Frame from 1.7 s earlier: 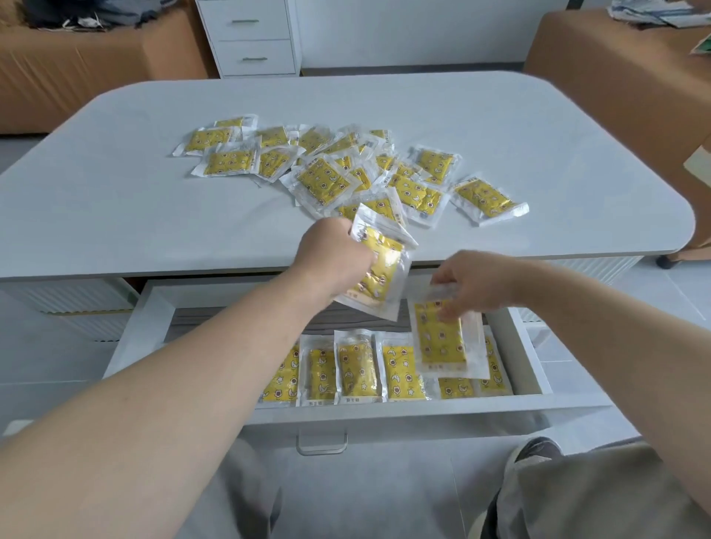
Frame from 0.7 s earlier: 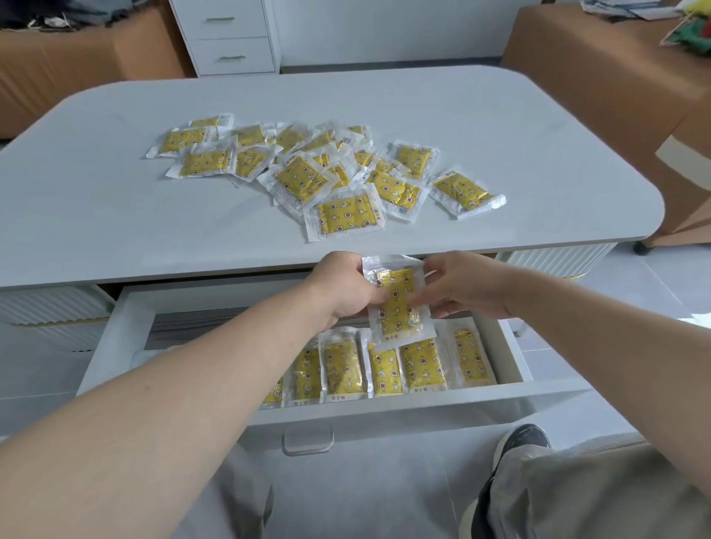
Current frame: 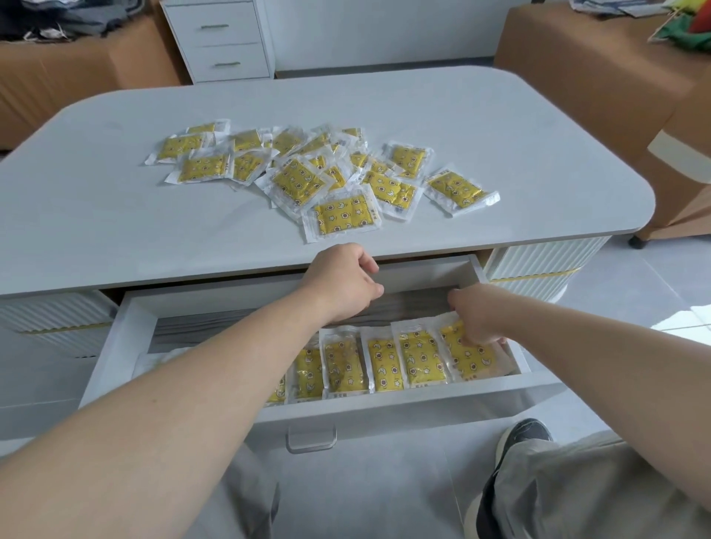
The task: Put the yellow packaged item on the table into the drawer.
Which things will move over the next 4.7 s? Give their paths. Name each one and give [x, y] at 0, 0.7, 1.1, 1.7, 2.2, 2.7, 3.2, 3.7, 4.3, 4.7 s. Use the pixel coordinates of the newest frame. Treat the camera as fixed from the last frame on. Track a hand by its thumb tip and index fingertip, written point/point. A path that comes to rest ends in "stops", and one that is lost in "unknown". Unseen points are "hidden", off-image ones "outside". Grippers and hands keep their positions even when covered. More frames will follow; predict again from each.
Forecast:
yellow packet in clear wrapper: [342, 213] [342, 213] [342, 213] [342, 213] [342, 213] [342, 213] [342, 213] [332, 217] [349, 201] [363, 204]
yellow packet in clear wrapper: [203, 168] [203, 168] [208, 180] [212, 193] [262, 243] [271, 253] [285, 246] stops
yellow packet in clear wrapper: [297, 182] [297, 182] [284, 184] [266, 187] [252, 189] [282, 195] stops
yellow packet in clear wrapper: [179, 147] [179, 147] [179, 147] [178, 195] [177, 239] [195, 237] [207, 234] stops
yellow packet in clear wrapper: [203, 129] [203, 129] [203, 129] [216, 147] [219, 166] [224, 192] [217, 199] stops
yellow packet in clear wrapper: [246, 166] [246, 166] [246, 166] [255, 189] hidden hidden hidden hidden hidden hidden
yellow packet in clear wrapper: [246, 141] [246, 141] [246, 141] [231, 153] [236, 171] stops
left hand: [381, 284]/[376, 271] [339, 207]/[337, 219] [224, 134]/[209, 141] [218, 141]/[210, 140] [227, 191]/[214, 194] [229, 209]/[218, 207] [293, 260]/[285, 234] [305, 247]/[272, 218] [301, 248]/[268, 207] [291, 237]/[275, 190]
right hand: [470, 333]/[464, 316] [386, 270]/[382, 279] [251, 161]/[253, 145] [214, 151]/[238, 146] [245, 196]/[250, 174] [325, 202]/[334, 176] [340, 223]/[347, 195] [318, 226]/[340, 181] [337, 208]/[357, 182] [348, 199]/[363, 184]

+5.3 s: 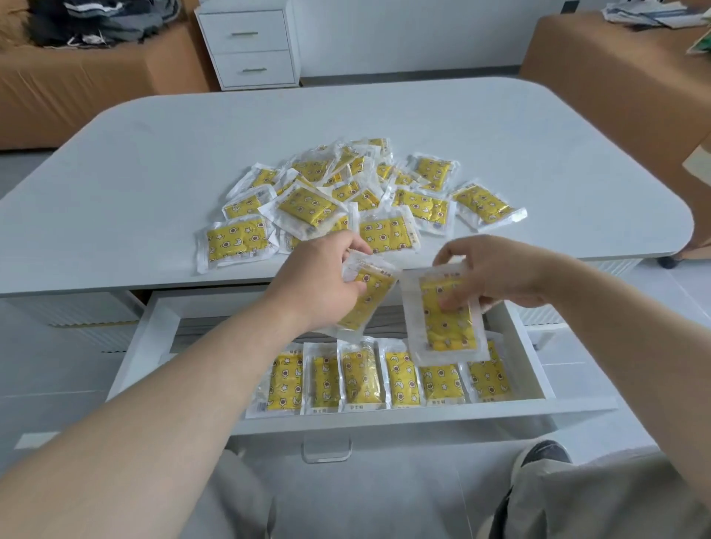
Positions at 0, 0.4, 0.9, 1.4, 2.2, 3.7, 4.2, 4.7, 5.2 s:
yellow packet in clear wrapper: [447, 315] [473, 364] stops
yellow packet in clear wrapper: [362, 297] [390, 329] [397, 341] [426, 348] [437, 376] [438, 368] stops
yellow packet in clear wrapper: [386, 233] [386, 233] [386, 233] [386, 233] [386, 233] [389, 224] [413, 186] [416, 188] [415, 215]
yellow packet in clear wrapper: [307, 206] [307, 206] [307, 206] [307, 206] [307, 206] [327, 225] [329, 224] [341, 211] [342, 236]
left hand: [367, 282]/[371, 251] [387, 315]/[387, 293] [397, 333]/[385, 306] [390, 326]/[390, 308] [361, 281]/[360, 273] [345, 238]/[298, 209] [350, 240]/[299, 198] [330, 217]/[319, 173] [338, 225]/[319, 190]
right hand: [447, 312]/[436, 280] [469, 358]/[460, 337] [463, 359]/[455, 320] [420, 345]/[418, 324] [413, 353]/[414, 323] [389, 226]/[419, 206] [419, 185]/[427, 181] [423, 185]/[430, 179] [421, 203]/[420, 190]

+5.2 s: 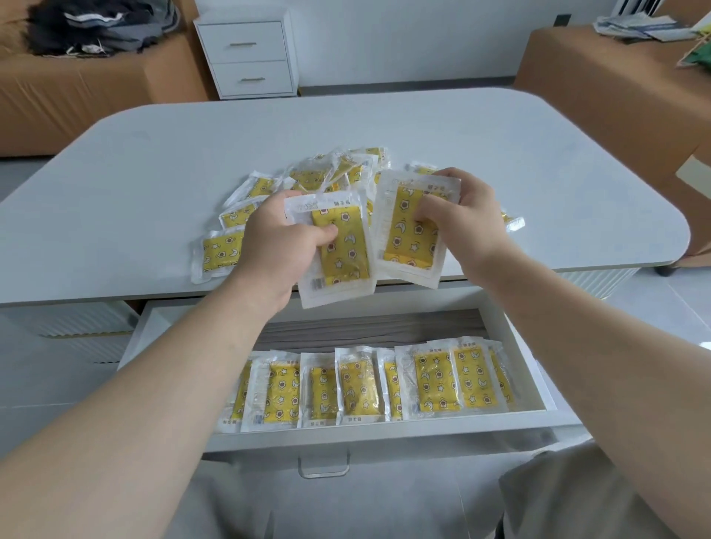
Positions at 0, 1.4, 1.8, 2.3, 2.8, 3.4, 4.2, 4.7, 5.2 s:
yellow packet in clear wrapper: [413, 226] [405, 380] stops
yellow packet in clear wrapper: [340, 246] [363, 380] [370, 384] stops
yellow packet in clear wrapper: [419, 216] [419, 216] [419, 216] [419, 216] [412, 216] [407, 227] [412, 224] [382, 281] [346, 379]
yellow packet in clear wrapper: [333, 262] [333, 262] [333, 262] [333, 262] [332, 259] [330, 259] [328, 262] [325, 278] [283, 338]
left hand: [336, 235]/[317, 200] [360, 372]/[352, 351] [370, 367]/[355, 342] [383, 306]/[365, 309] [337, 263]/[336, 233] [340, 268]/[328, 228] [344, 276]/[309, 216] [329, 266]/[311, 267] [284, 336]/[271, 326]
right hand: [419, 213]/[419, 200] [415, 363]/[403, 347] [417, 359]/[407, 349] [390, 280]/[409, 284] [393, 245]/[411, 219] [403, 248]/[420, 204] [411, 225]/[433, 188] [380, 265]/[386, 253] [341, 363]/[340, 346]

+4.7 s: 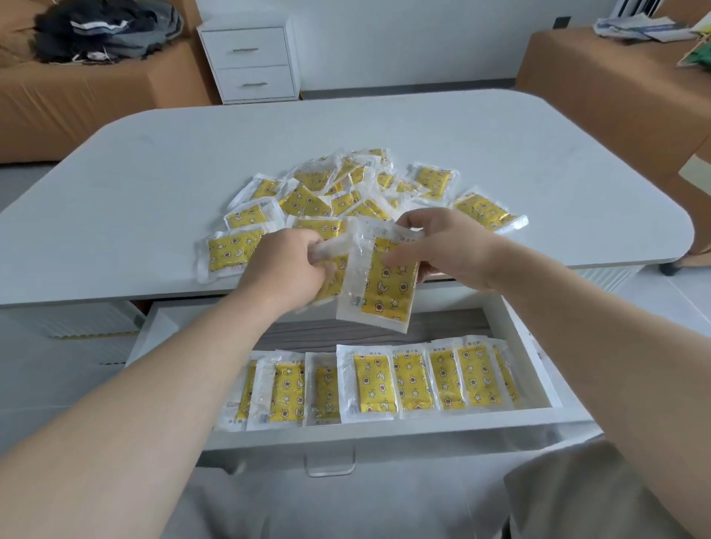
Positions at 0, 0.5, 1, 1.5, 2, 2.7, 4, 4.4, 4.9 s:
yellow packet in clear wrapper: [387, 279] [352, 376] [345, 389] stops
yellow packet in clear wrapper: [330, 275] [290, 334] [291, 374] [306, 389] stops
yellow packet in clear wrapper: [318, 229] [318, 229] [318, 229] [318, 229] [318, 229] [318, 234] [344, 264] [345, 261] [322, 283]
yellow packet in clear wrapper: [483, 211] [483, 211] [483, 211] [483, 211] [483, 211] [478, 212] [439, 226] [424, 206] [360, 251]
left hand: [333, 264]/[315, 266] [289, 335]/[276, 325] [287, 381]/[278, 373] [301, 396]/[283, 391] [317, 357]/[295, 347] [373, 273]/[343, 222] [369, 277]/[325, 237] [367, 283]/[325, 222] [313, 275]/[313, 259]
right hand: [384, 263]/[390, 251] [346, 361]/[344, 344] [332, 375]/[328, 341] [363, 338]/[350, 331] [345, 303]/[356, 306] [437, 222]/[465, 217] [438, 243]/[457, 196] [425, 212]/[432, 161] [368, 232]/[381, 212]

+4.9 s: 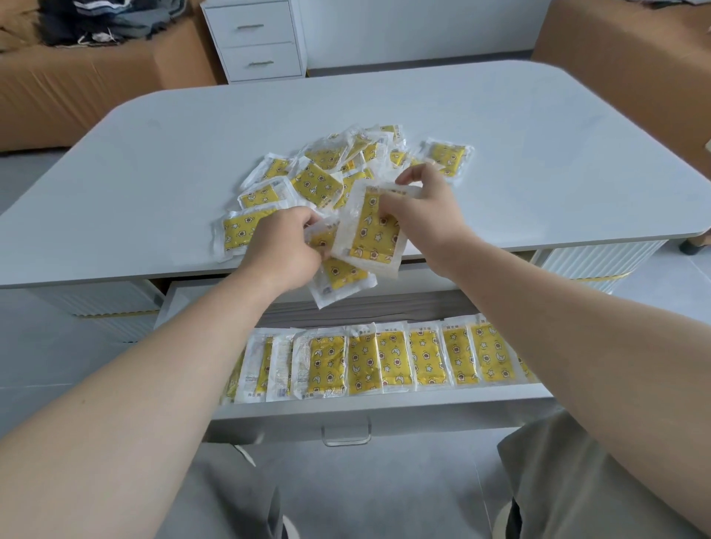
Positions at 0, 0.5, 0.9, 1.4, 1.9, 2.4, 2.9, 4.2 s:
yellow packet in clear wrapper: [337, 260] [231, 342] [225, 353] [257, 374] [261, 378] stops
yellow packet in clear wrapper: [375, 227] [299, 344] [298, 368] [302, 373] stops
yellow packet in clear wrapper: [246, 229] [246, 229] [246, 229] [246, 229] [246, 229] [249, 228] [268, 232] [225, 343]
yellow packet in clear wrapper: [380, 200] [380, 200] [380, 200] [380, 200] [380, 200] [377, 207] [383, 212] [295, 273]
left hand: [328, 252]/[328, 236] [230, 328]/[234, 307] [224, 334]/[231, 327] [261, 364]/[258, 335] [285, 342]/[283, 316] [269, 236]/[270, 212] [275, 244]/[253, 214] [239, 321]/[237, 303]
right hand: [383, 208]/[396, 188] [303, 333]/[300, 302] [307, 354]/[297, 326] [294, 340]/[302, 306] [309, 302]/[317, 292] [383, 208]/[409, 194] [396, 229]/[421, 183] [315, 259]/[295, 226]

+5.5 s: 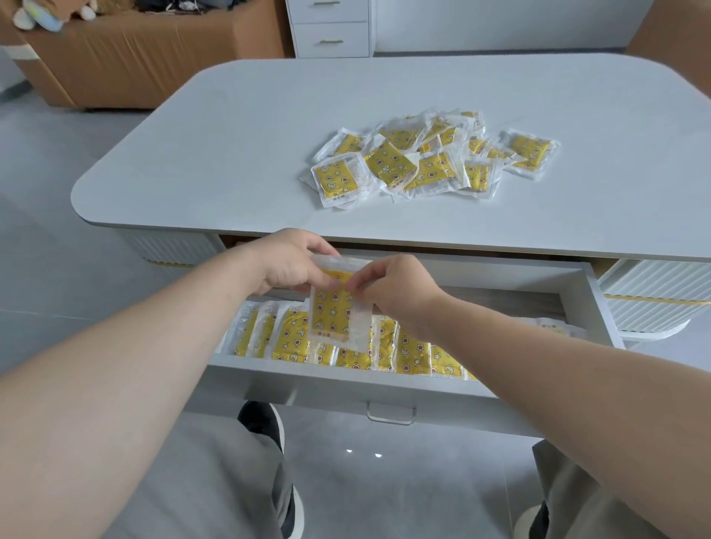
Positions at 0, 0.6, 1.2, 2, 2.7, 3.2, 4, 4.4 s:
yellow packet in clear wrapper: [337, 304] [262, 328] [265, 332] [277, 326] stops
yellow packet in clear wrapper: [337, 179] [337, 179] [337, 179] [338, 184] [343, 222] [313, 263] [250, 335] [247, 337]
yellow packet in clear wrapper: [432, 170] [432, 170] [432, 170] [433, 182] [421, 214] [397, 222] [379, 255] [380, 270]
left hand: [343, 291]/[342, 265] [271, 317]/[275, 304] [287, 315]/[269, 294] [373, 211]/[352, 195] [344, 222]/[337, 196] [321, 251]/[327, 224] [258, 329]/[258, 305] [272, 332]/[267, 300]
right hand: [364, 303]/[348, 299] [370, 308]/[360, 304] [372, 292]/[360, 288] [412, 210]/[429, 194] [437, 226]/[434, 217] [403, 236]/[391, 178] [386, 263]/[363, 216] [394, 261]/[369, 222]

